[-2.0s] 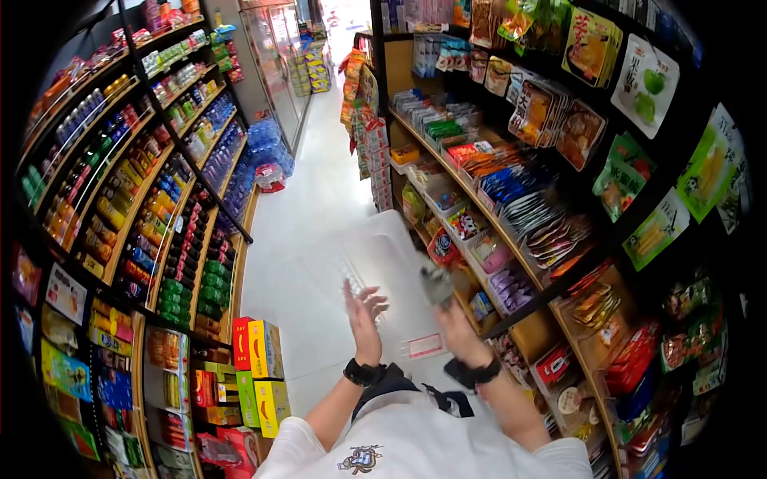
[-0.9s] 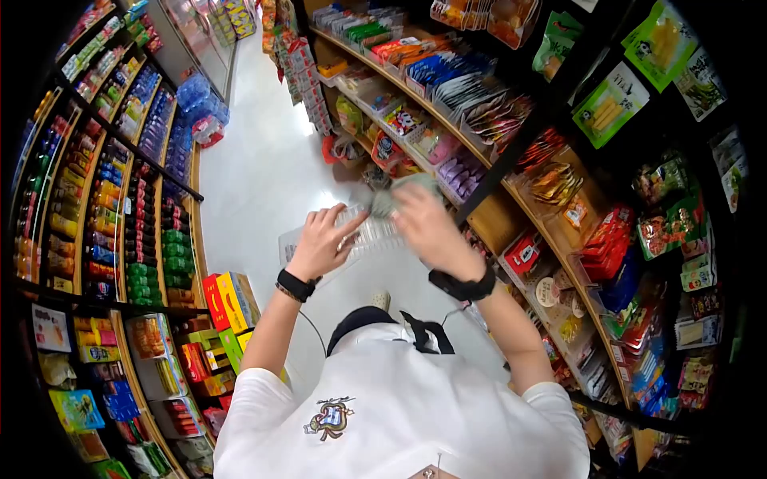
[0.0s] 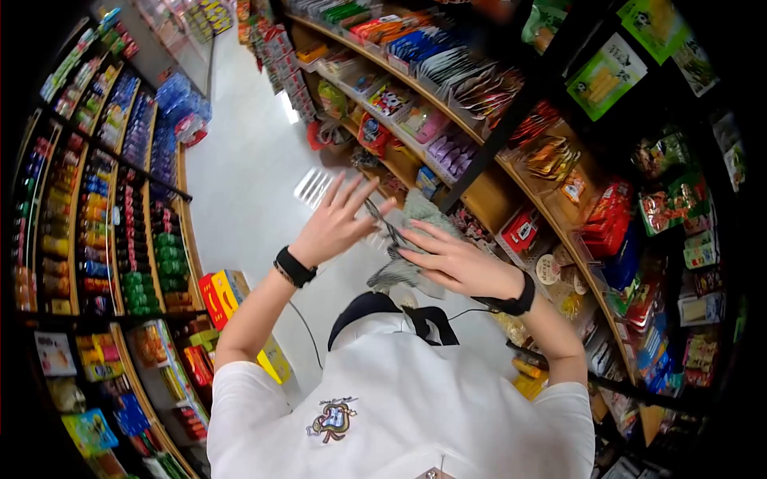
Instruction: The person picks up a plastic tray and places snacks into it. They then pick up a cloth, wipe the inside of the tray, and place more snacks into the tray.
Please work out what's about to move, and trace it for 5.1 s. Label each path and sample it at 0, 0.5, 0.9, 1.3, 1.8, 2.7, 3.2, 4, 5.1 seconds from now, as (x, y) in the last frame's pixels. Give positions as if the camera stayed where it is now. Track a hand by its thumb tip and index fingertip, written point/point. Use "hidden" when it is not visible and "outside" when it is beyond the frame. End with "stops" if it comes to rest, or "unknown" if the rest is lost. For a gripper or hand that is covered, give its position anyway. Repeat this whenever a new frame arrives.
clear plastic tray with red price label: (357, 219) (391, 266) (368, 236) (403, 245) (425, 255) (422, 159) (306, 166) (332, 222) (352, 181)
gray-green cloth: (413, 245) (348, 203) (350, 181) (332, 184) (391, 196) (429, 259) (359, 196) (457, 248) (506, 271)
left hand: (374, 230)/(393, 203) (375, 254)/(412, 271) (349, 231)/(371, 227) (383, 238)/(405, 235) (403, 228)/(418, 234) (394, 150)/(398, 129) (282, 180)/(273, 179) (298, 222)/(294, 228) (308, 175)/(311, 173)
right hand: (428, 270)/(412, 251) (368, 206)/(337, 193) (364, 156)/(348, 152) (377, 189)/(353, 197) (427, 212)/(411, 210) (450, 253)/(440, 249) (359, 179)/(363, 191) (475, 234)/(468, 230) (508, 252)/(511, 254)

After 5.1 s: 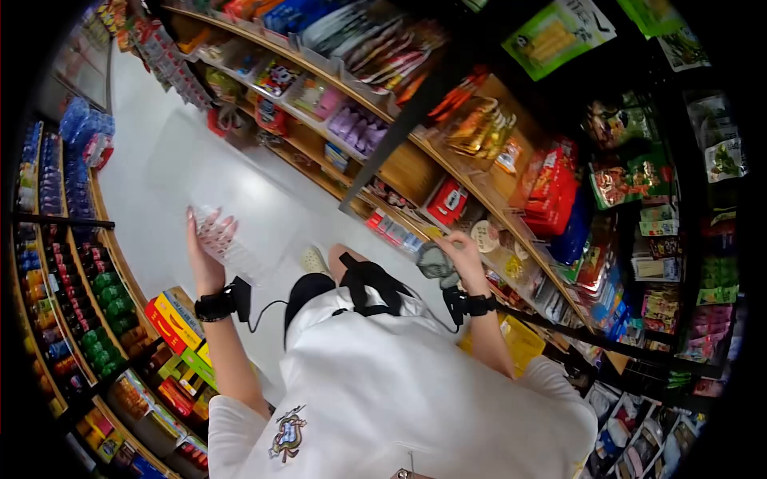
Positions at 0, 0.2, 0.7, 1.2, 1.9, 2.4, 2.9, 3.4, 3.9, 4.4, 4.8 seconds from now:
clear plastic tray with red price label: (240, 204) (236, 222) (249, 251) (231, 281) (241, 249) (217, 248) (201, 256) (232, 237) (316, 230) (360, 235) (375, 279)
gray-green cloth: (436, 262) (478, 267) (457, 236) (475, 218) (448, 271) (296, 320) (285, 302) (307, 287) (375, 288) (429, 286) (443, 320)
gold-wrapped snacks: hidden hidden hidden hidden (458, 228) (258, 302) (251, 277) (275, 281) (331, 262) (364, 298) (380, 347)
left hand: (189, 219)/(195, 206) (196, 247)/(203, 238) (216, 275)/(220, 266) (216, 309)/(216, 301) (219, 276)/(216, 267) (221, 293)/(189, 285) (204, 294)/(180, 288) (216, 270)/(199, 259) (289, 224)/(271, 212) (343, 240)/(326, 230) (383, 293)/(361, 253)
right hand: (436, 242)/(439, 240) (484, 242)/(496, 238) (460, 216)/(471, 210) (459, 193)/(465, 183) (456, 240)/(460, 241) (259, 300)/(262, 295) (266, 295)/(259, 275) (296, 274)/(289, 266) (364, 263)/(366, 261) (394, 301)/(395, 299) (456, 363)/(446, 347)

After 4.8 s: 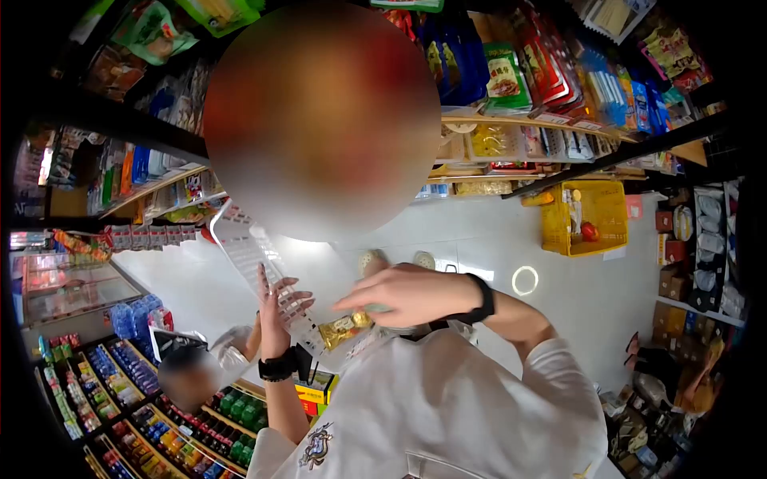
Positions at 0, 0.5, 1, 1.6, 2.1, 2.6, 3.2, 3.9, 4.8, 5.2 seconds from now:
clear plastic tray with red price label: (294, 275) (313, 179) (326, 100) (309, 58) stops
gray-green cloth: (369, 270) (384, 325) (339, 244) (322, 180) (374, 295) (377, 313) (357, 229) (338, 239) (344, 253) (338, 254)
gold-wrapped snacks: (345, 327) (323, 279) (323, 191) (300, 104) stops
clear perforated plastic tray: (354, 151) (354, 151) (354, 151) (354, 151) (371, 150) (368, 153) (344, 176) (317, 185) (329, 188) (343, 182)
stack of red snack packets: (355, 152) (355, 152) (355, 152) (355, 152) (361, 149) (358, 152) (335, 180) (315, 205) (320, 212) (325, 209)
left hand: (275, 289)/(263, 266) (239, 201)/(249, 168) (226, 129)/(244, 107) (295, 186)/(295, 189) (348, 168)/(347, 164) (343, 178)/(340, 176) (317, 211)/(333, 204) (322, 190)/(338, 197) (324, 196)/(336, 200) (329, 189)/(340, 198)
right hand: (378, 316)/(347, 307) (379, 296)/(391, 300) (355, 187)/(370, 208) (337, 146)/(346, 137) (395, 280)/(396, 274) (393, 297)/(394, 293) (368, 212)/(372, 198) (337, 217)/(356, 196) (323, 233)/(343, 234) (320, 233)/(330, 222)

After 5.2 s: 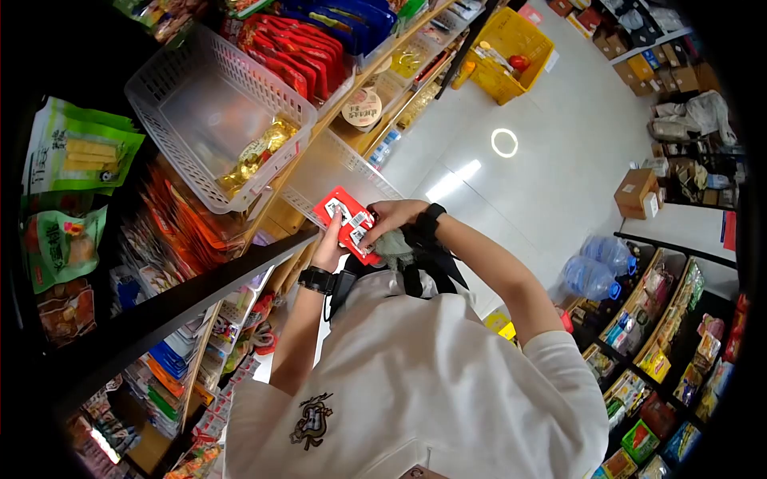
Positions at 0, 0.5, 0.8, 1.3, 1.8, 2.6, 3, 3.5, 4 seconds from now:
gray-green cloth: (393, 247) (400, 249) (424, 233) (366, 175) (336, 160) (368, 173) (416, 203) (406, 209) (415, 283)
clear perforated plastic tray: (339, 192) (344, 190) (342, 214) (335, 237) (330, 244) (336, 240) (384, 239) (426, 242) (415, 261)
stack of red snack packets: (349, 225) (362, 218) (371, 202) (332, 164) (315, 172) (292, 183) stops
left hand: (333, 208)/(346, 207) (322, 205)/(355, 202) (327, 228)/(356, 230) (326, 250)/(333, 254) (315, 259)/(324, 262) (313, 256)/(326, 262) (369, 253)/(356, 252) (402, 259)/(369, 225) (402, 278)/(360, 250)
right hand: (365, 246)/(360, 232) (378, 238)/(367, 217) (395, 221)/(374, 203) (335, 167)/(327, 154) (305, 130)/(306, 119) (353, 143)/(356, 145) (430, 213)/(417, 183) (404, 240)/(394, 221) (415, 285)/(402, 274)

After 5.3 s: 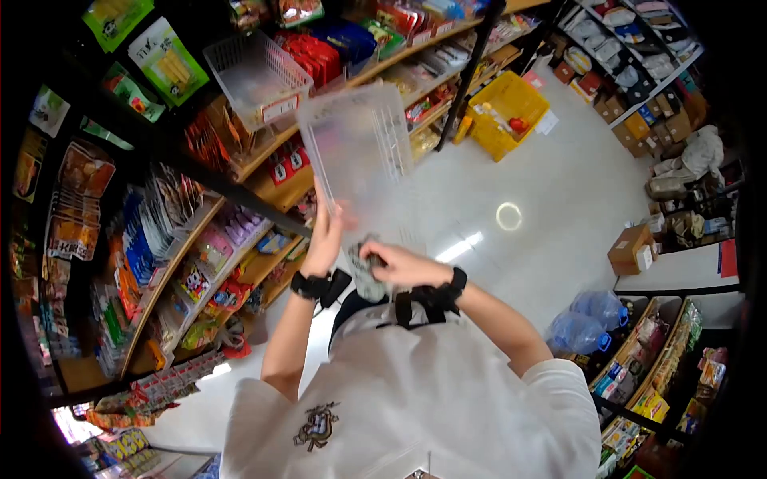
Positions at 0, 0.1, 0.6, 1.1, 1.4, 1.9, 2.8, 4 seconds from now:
gray-green cloth: (367, 269) (372, 273) (403, 165) (408, 253) (418, 259) (394, 274) (371, 250) (485, 124)
clear perforated plastic tray: (362, 174) (364, 187) (410, 234) (389, 214) (386, 216) (361, 233) (326, 202) (413, 177)
left hand: (336, 210)/(339, 195) (339, 214)/(339, 199) (382, 250)/(363, 207) (368, 236)/(333, 204) (361, 237)/(337, 211) (336, 254)/(307, 228) (307, 242)/(275, 212) (388, 229)/(359, 189)
right hand: (373, 269)/(364, 256) (378, 264)/(369, 251) (418, 182)/(403, 175) (429, 287)/(416, 279) (626, 377)/(628, 366) (580, 426)/(557, 432) (578, 433)/(565, 433) (501, 165)/(492, 147)

